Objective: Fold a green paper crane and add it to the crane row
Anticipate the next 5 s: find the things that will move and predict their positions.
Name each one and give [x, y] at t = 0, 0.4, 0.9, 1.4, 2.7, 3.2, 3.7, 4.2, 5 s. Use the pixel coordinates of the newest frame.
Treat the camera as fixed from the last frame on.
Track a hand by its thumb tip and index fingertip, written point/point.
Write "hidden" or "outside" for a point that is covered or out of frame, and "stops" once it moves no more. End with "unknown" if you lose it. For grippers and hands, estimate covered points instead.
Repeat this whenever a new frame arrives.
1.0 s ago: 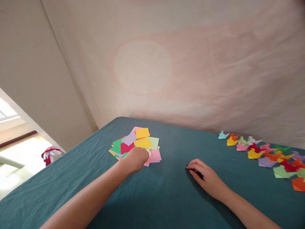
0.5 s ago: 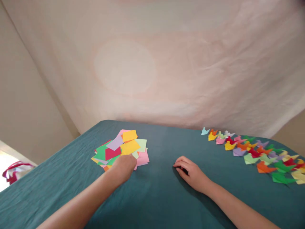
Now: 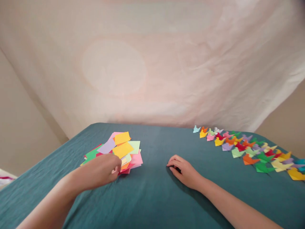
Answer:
red origami paper square: hidden [147, 179] [170, 165] [169, 165] [171, 162] [170, 160] [170, 163] stops
right hand: [172, 169]/[167, 168] [173, 173]/[168, 163] [174, 163]/[171, 165] [175, 162]/[170, 158] [176, 160]/[173, 156] [175, 167]/[174, 159] [176, 163]/[176, 169] [174, 162]/[173, 167] [176, 162]/[178, 169]

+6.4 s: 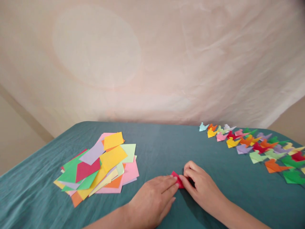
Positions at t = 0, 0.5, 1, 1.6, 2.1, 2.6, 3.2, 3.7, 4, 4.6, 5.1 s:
left hand: [175, 200]/[184, 187] [176, 202]/[183, 187] [176, 202]/[182, 187] [175, 202]/[182, 187] [175, 202]/[182, 188] [175, 203]/[182, 188] [175, 201]/[182, 187] [175, 202]/[181, 188] [177, 204]/[181, 188] [178, 208]/[181, 188] [178, 206]/[181, 189]
right hand: [183, 176]/[186, 185] [185, 174]/[187, 182] [192, 200]/[179, 184] [192, 202]/[179, 187] [191, 203]/[180, 188] [192, 203]/[180, 187] [193, 203]/[179, 187] [190, 203]/[179, 187] [188, 204]/[179, 188] [187, 206]/[179, 189] [192, 202]/[188, 191]

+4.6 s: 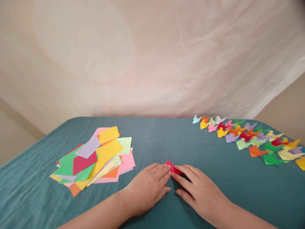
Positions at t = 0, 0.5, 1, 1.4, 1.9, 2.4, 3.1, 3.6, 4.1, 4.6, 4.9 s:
red origami paper square: [172, 169] [173, 169] [173, 170] [171, 169] [170, 170] [168, 171] [169, 169] [170, 168] [172, 163] [175, 158] [176, 158]
left hand: [171, 191]/[174, 174] [171, 190]/[174, 175] [171, 190]/[174, 175] [172, 193]/[176, 176] [171, 191]/[170, 178] [160, 190]/[160, 180] [170, 179]/[172, 156] [170, 177]/[170, 163] [172, 167]/[171, 154] [173, 160]/[171, 156] [171, 156]/[172, 153]
right hand: [179, 189]/[172, 176] [184, 185]/[180, 176] [186, 181]/[182, 174] [184, 185]/[174, 176] [185, 184]/[174, 177] [185, 184]/[175, 178] [182, 178]/[177, 181] [176, 173]/[174, 165] [177, 163]/[177, 169] [179, 158]/[177, 162] [180, 156]/[179, 163]

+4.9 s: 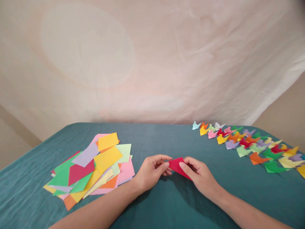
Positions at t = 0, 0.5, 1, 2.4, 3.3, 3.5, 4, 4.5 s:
red origami paper square: [178, 166] [177, 165] [177, 164] [177, 167] [174, 166] [174, 168] [173, 167] [174, 172]
left hand: [172, 164]/[173, 161] [171, 163]/[169, 156] [169, 160]/[168, 159] [172, 174]/[177, 175] [167, 172]/[173, 171] [170, 174]/[173, 174] [169, 167]/[169, 171] [171, 177]/[177, 176]
right hand: [181, 164]/[181, 172] [181, 163]/[181, 171] [184, 160]/[179, 164] [184, 164]/[176, 163] [184, 168]/[177, 168] [182, 171]/[176, 171] [181, 167]/[181, 174] [180, 173]/[178, 174]

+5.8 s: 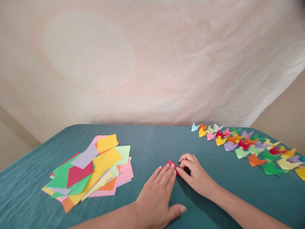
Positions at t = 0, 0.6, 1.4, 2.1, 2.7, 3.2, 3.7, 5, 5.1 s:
right hand: [180, 168]/[182, 173] [180, 169]/[181, 171] [177, 172]/[171, 165] [177, 171]/[171, 165] [178, 172]/[171, 165] [179, 172]/[170, 165] [178, 175]/[170, 170] [178, 191]/[179, 177] [180, 192]/[181, 177]

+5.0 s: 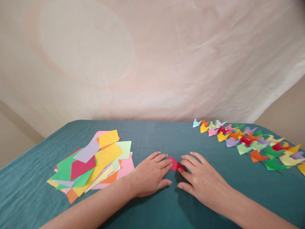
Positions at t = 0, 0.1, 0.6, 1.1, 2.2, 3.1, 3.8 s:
left hand: [174, 184]/[175, 167] [174, 184]/[175, 167] [174, 189]/[175, 167] [175, 190]/[176, 167] [171, 187]/[170, 172] [163, 181]/[159, 176] [169, 172]/[173, 163]
right hand: [178, 185]/[179, 172] [180, 186]/[181, 172] [185, 189]/[186, 172] [176, 188]/[174, 169] [175, 187]/[176, 171] [183, 182]/[185, 172] [182, 166]/[184, 169]

